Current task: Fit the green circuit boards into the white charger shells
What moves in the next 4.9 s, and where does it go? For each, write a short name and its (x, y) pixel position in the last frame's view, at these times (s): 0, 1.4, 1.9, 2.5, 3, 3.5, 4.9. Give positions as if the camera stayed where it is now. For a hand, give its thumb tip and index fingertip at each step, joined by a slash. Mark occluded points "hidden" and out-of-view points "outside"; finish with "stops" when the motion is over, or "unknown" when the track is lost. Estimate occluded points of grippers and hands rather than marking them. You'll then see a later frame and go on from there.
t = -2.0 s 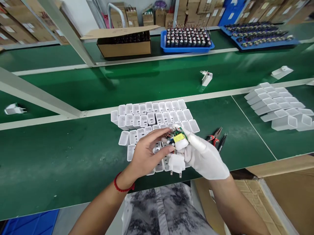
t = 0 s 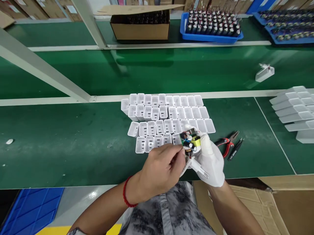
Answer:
green circuit board with white plug cap: (191, 141) (190, 139) (192, 142) (195, 136) (193, 138) (193, 141) (186, 131)
left hand: (184, 150)/(186, 159) (181, 145)/(178, 156) (179, 148)/(176, 154) (183, 138)/(181, 148) (161, 147)/(156, 158) (84, 118)/(88, 120) unknown
right hand: (204, 131)/(187, 135) (203, 137)/(191, 126) (201, 142)/(196, 126) (209, 134)/(199, 122) (208, 129)/(186, 137) (203, 132)/(189, 144) (198, 124)/(180, 122)

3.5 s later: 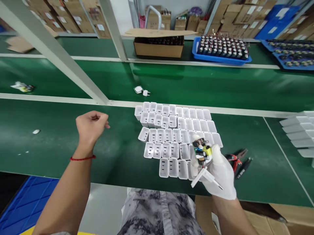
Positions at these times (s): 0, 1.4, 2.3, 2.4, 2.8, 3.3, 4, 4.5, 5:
green circuit board with white plug cap: (202, 151) (196, 141) (187, 155) (187, 156) (190, 154) (191, 150) (190, 153) (194, 154) (191, 153)
green circuit board with white plug cap: (139, 89) hidden (118, 137) stops
right hand: (213, 143)/(198, 154) (209, 136)/(190, 133) (190, 158)/(193, 138) (189, 159)/(195, 138) (191, 159)/(199, 140) (198, 150)/(192, 138) (194, 154)/(194, 140) (202, 148)/(186, 137) (203, 159)/(195, 137)

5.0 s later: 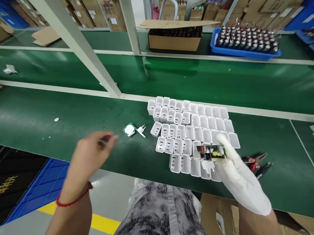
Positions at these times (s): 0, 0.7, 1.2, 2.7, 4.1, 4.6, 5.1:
green circuit board with white plug cap: (211, 152) (206, 162) (213, 136) (201, 139) (207, 149) (203, 150) (202, 149)
white charger shell: (151, 106) (151, 106) (151, 104) (190, 137) (200, 149) (199, 151) (200, 153)
left hand: (122, 140)/(122, 141) (196, 176)/(198, 142) (153, 110)/(153, 96) (196, 147)/(204, 126) (208, 158)/(214, 136) (205, 158)/(211, 137) (202, 159)/(214, 140)
right hand: (225, 159)/(216, 136) (211, 174)/(201, 146) (209, 145)/(218, 125) (206, 142)/(208, 129) unknown

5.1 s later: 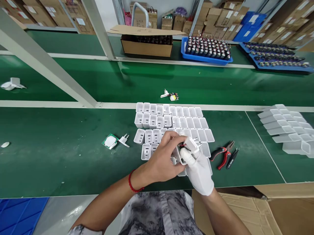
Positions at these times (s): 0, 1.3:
white charger shell: (180, 154) (189, 150)
left hand: (182, 160)/(189, 140) (193, 139)/(194, 134)
right hand: (181, 147)/(175, 139) (194, 144)/(179, 137)

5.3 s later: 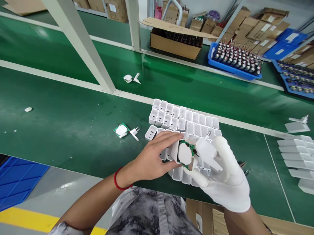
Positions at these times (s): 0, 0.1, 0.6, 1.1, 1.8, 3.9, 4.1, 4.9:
green circuit board with white plug cap: (186, 154) (187, 155) (182, 154) (192, 160) (189, 144) hidden hidden hidden
white charger shell: (175, 151) (176, 152) (176, 153) (192, 159) (190, 148) hidden hidden (292, 123)
green circuit board with white plug cap: (128, 78) (128, 78) (128, 78) (128, 78) (128, 78) (187, 94) (188, 98) (195, 152)
left hand: (182, 163)/(189, 136) (183, 164)/(189, 136) (181, 162)/(187, 138) (193, 174)/(195, 141) (190, 163)/(182, 150) (108, 148)/(122, 149) (140, 152)/(143, 141) (151, 145)/(153, 141)
right hand: (190, 168)/(207, 135) (190, 168)/(213, 136) (181, 170)/(205, 132) (185, 158)/(182, 133) (204, 139)/(178, 133) (186, 97)/(192, 97) unknown

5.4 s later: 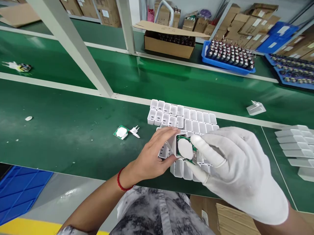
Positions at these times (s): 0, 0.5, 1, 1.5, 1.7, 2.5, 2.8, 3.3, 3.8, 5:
green circuit board with white plug cap: (186, 148) (188, 147) (187, 147) (188, 149) (181, 145) (188, 151) (188, 152) (185, 148) (193, 159) (190, 158)
white charger shell: (174, 144) (178, 144) (180, 145) (180, 148) (178, 144) (182, 152) (183, 153) (183, 151) (195, 157) (189, 160)
left hand: (178, 155)/(181, 130) (182, 155)/(185, 129) (183, 155)/(186, 130) (183, 157)/(189, 133) (182, 156)/(180, 129) (186, 163)/(189, 137) (184, 161)/(190, 137) (183, 161)/(198, 133) (196, 156)/(202, 141) (179, 162)/(189, 149)
right hand: (192, 152)/(188, 140) (195, 149)/(194, 146) (197, 149)/(191, 144) (200, 154)/(193, 150) (190, 152)/(185, 135) (186, 157)/(189, 131) (181, 157)/(186, 133) (177, 156)/(180, 146) (192, 163)/(183, 136) (184, 158)/(184, 135)

